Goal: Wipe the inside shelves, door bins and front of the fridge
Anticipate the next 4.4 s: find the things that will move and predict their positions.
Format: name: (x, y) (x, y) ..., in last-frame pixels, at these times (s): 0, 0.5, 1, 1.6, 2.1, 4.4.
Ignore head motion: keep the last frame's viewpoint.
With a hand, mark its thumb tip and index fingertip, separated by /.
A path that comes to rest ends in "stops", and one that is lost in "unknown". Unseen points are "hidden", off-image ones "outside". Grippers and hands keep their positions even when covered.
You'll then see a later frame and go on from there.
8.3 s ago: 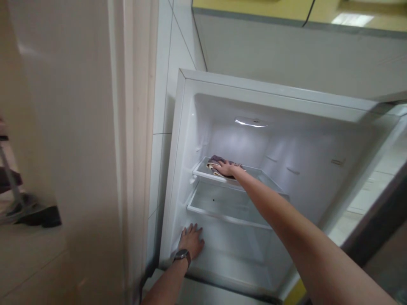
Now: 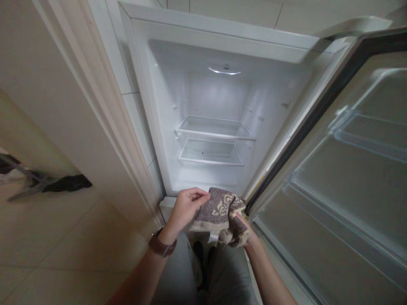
brown and beige patterned cloth: (221, 215) (221, 214) (222, 214) (221, 217) (218, 222) (201, 209)
left hand: (211, 197)/(209, 197) (209, 197)/(208, 196) (211, 204)/(208, 200) (211, 203)/(205, 206) (211, 201)/(207, 198) (202, 202)/(200, 195)
right hand: (232, 212)/(224, 210) (233, 210)/(224, 209) (233, 209)/(223, 208) (232, 212)/(223, 210) (230, 218)/(225, 216) (223, 201)/(213, 197)

